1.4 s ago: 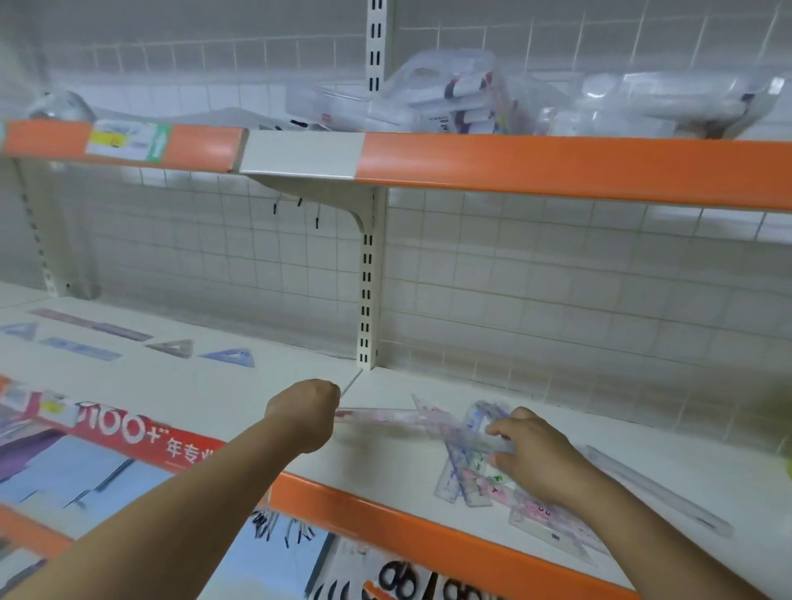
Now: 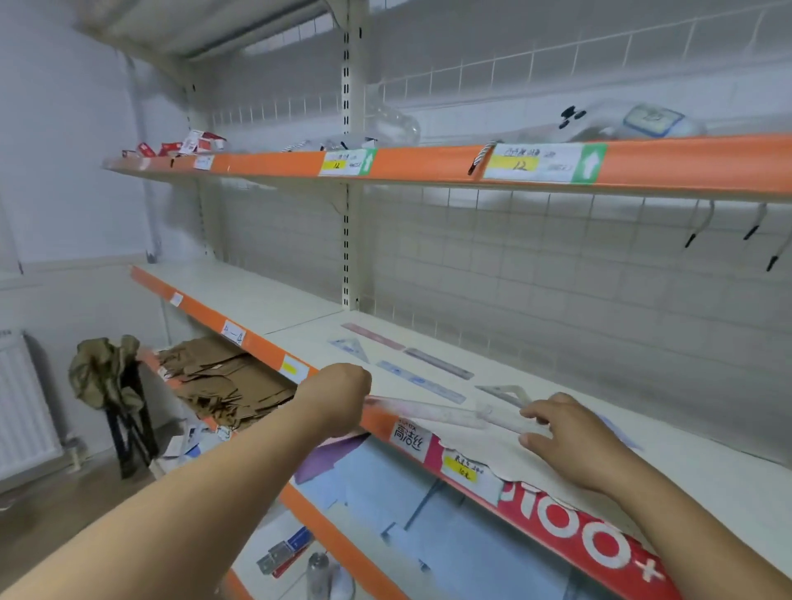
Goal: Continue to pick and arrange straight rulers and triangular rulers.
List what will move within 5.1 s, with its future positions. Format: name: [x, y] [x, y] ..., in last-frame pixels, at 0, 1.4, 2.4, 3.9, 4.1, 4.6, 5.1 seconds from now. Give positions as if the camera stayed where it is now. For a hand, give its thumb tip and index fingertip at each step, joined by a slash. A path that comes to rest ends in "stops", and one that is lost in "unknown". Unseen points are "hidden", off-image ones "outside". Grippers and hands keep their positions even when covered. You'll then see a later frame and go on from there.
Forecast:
pink patterned straight ruler: [427, 412] [393, 400] [388, 396] [388, 396] [388, 396] [388, 396] [369, 381]
clear purple-tinted straight ruler: [510, 421] [452, 431] [451, 415] [421, 354] [422, 354] [410, 343] [410, 343]
left hand: [349, 399]/[359, 391] [358, 379]/[376, 373] [333, 365]/[344, 365] stops
right hand: [517, 432]/[515, 409] [463, 446]/[476, 425] [494, 422]/[475, 420] [432, 358]/[441, 356] [431, 358]/[441, 354] [402, 378]/[403, 377] [409, 398]/[404, 393]

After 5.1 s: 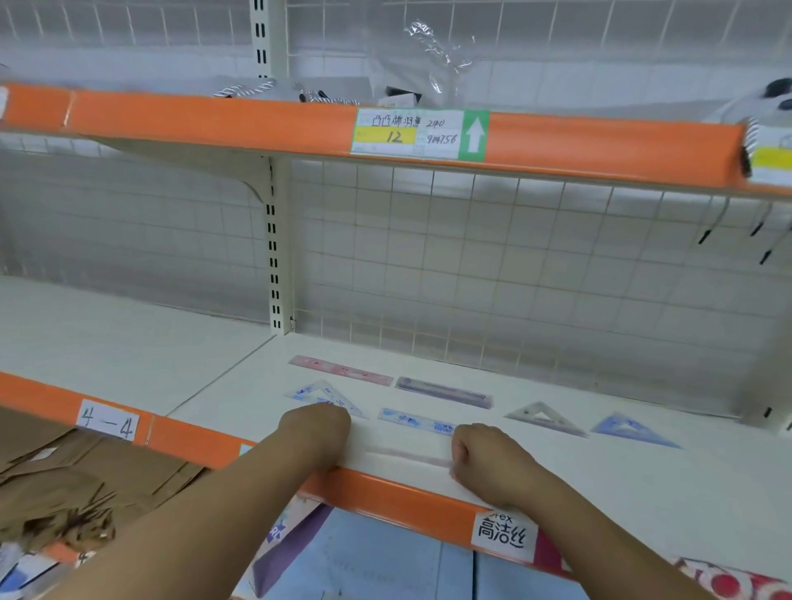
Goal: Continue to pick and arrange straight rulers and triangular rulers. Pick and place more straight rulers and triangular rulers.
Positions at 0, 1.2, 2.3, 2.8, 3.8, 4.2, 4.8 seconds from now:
pink patterned straight ruler: [402, 455] [353, 372] [327, 368] [327, 367] [344, 371] stops
left hand: [328, 440]/[333, 425] [302, 432]/[301, 426] [275, 433]/[261, 431] [279, 431]/[261, 433] [287, 431]/[285, 427] [346, 442]/[338, 434] [512, 478]/[495, 462]
right hand: [459, 462]/[462, 462] [397, 389]/[395, 397] [348, 367]/[350, 370] [353, 368]/[352, 371] [355, 417]/[365, 419] [399, 439]/[413, 453] [567, 476]/[577, 484]

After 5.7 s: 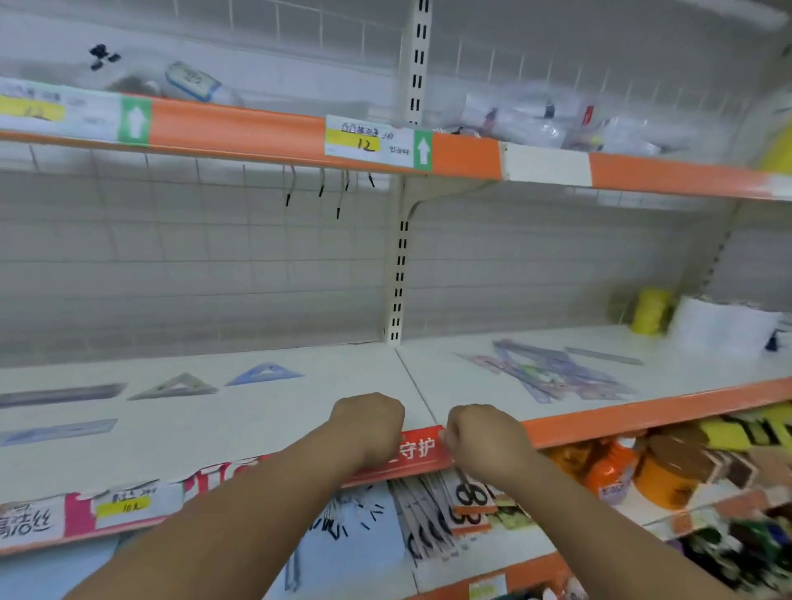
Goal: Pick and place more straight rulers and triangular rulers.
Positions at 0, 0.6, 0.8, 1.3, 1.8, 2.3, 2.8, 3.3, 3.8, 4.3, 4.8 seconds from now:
clear straight ruler with pink cartoons: hidden hidden hidden [583, 392] [590, 391] [569, 376] [571, 389] [548, 392] [450, 426] [224, 510] [28, 508]
clear purple-tinted straight ruler: hidden hidden hidden hidden hidden [593, 336] [598, 342] [591, 349] [505, 384] [298, 470] [52, 442]
left hand: [402, 427]/[387, 425] [512, 378]/[497, 372] [519, 376]/[509, 373] [567, 384]/[540, 377] [576, 388]/[553, 380] [565, 373]/[543, 365] [552, 381]/[540, 372] [530, 387]/[519, 374] [421, 431]/[410, 412] [163, 557]/[146, 522] outside
right hand: [443, 423]/[456, 435] [546, 376]/[559, 386] [564, 373]/[573, 384] [581, 360]/[576, 364] [577, 367]/[590, 363] [577, 353]/[585, 360] [572, 360]/[555, 346] [556, 365]/[538, 351] [461, 399]/[442, 378] [285, 458]/[264, 434] [108, 438]/[100, 405]

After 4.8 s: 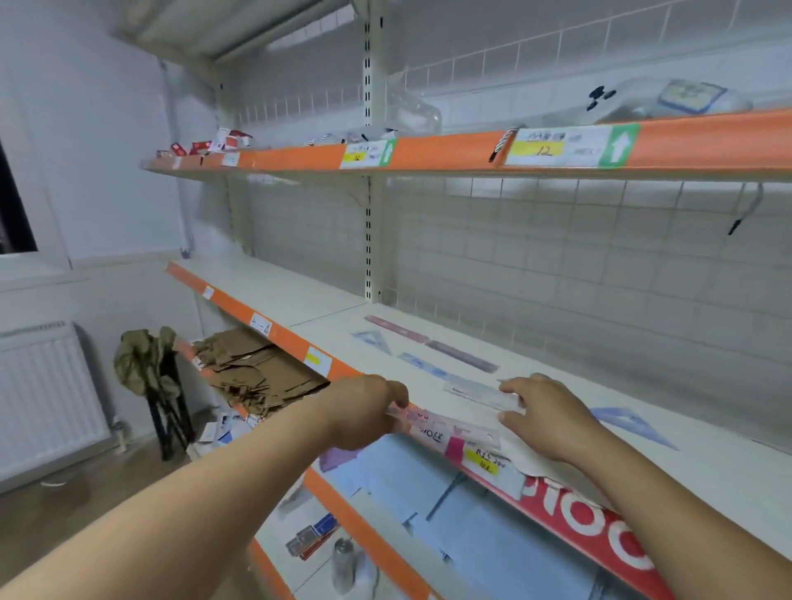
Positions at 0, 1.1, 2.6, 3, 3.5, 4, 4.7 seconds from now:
clear straight ruler with pink cartoons: [445, 427] [404, 377] [382, 375] [379, 372] [380, 356] [376, 330] [383, 320]
clear purple-tinted straight ruler: [483, 395] [409, 335] [407, 363] stops
left hand: [401, 415]/[405, 395] [383, 361]/[395, 356] [339, 346]/[346, 352] [341, 346]/[349, 349] [346, 353]/[346, 348] [331, 347]/[325, 341] [328, 344]/[320, 339]
right hand: [495, 408]/[495, 380] [469, 384]/[480, 367] [415, 387]/[425, 380] [403, 388]/[411, 381] [405, 369]/[407, 359] [398, 341]/[405, 332] [400, 325]/[406, 322]

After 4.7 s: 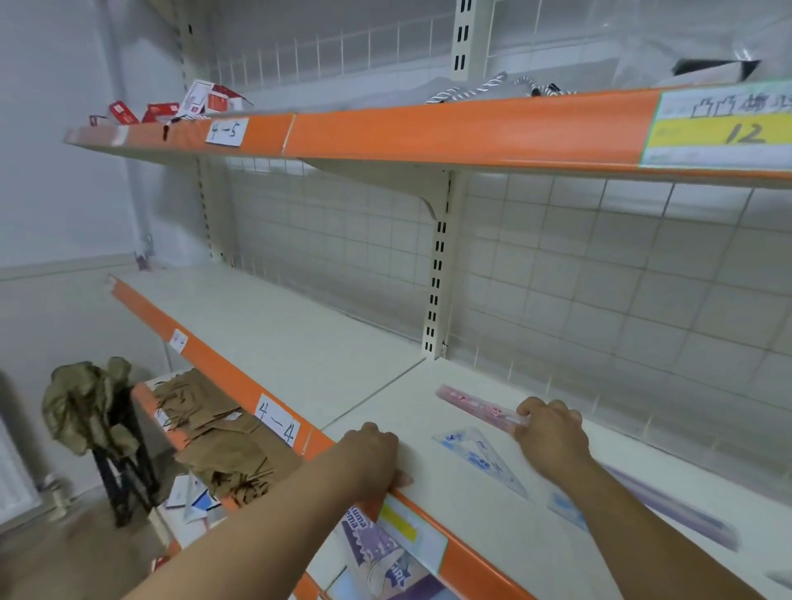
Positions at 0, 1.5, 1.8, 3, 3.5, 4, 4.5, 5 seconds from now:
clear straight ruler with pink cartoons: [485, 409] [500, 420] stops
clear purple-tinted straight ruler: outside outside outside [707, 559] [652, 484] [629, 483] [627, 483] [641, 488]
left hand: [410, 470]/[385, 449] [531, 525]/[526, 514] outside/[617, 564] [593, 586]/[569, 541] [534, 547]/[515, 504] [533, 548]/[511, 500] [527, 552]/[505, 505] [520, 523]/[507, 490]
right hand: [515, 418]/[518, 408] [717, 581]/outside outside [729, 572]/[721, 536] [675, 492]/[669, 471] [665, 497]/[656, 491] [665, 499]/[666, 501] [626, 510]/[658, 553]

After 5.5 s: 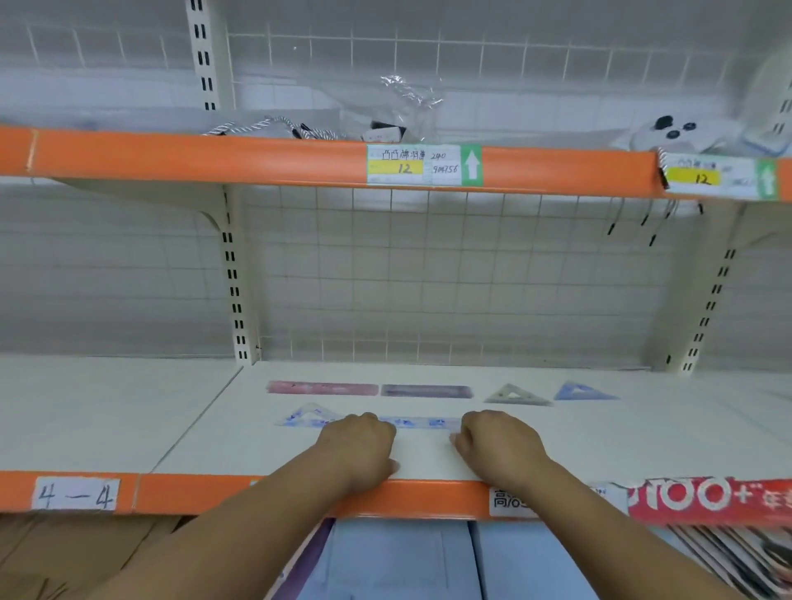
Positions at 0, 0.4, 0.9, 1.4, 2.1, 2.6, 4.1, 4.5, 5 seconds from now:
left hand: [397, 455]/[384, 437] [471, 470]/[453, 447] [756, 529]/[710, 496] outside outside outside outside outside outside
right hand: [453, 425]/[468, 438] [530, 437]/[542, 447] outside outside outside outside outside outside outside

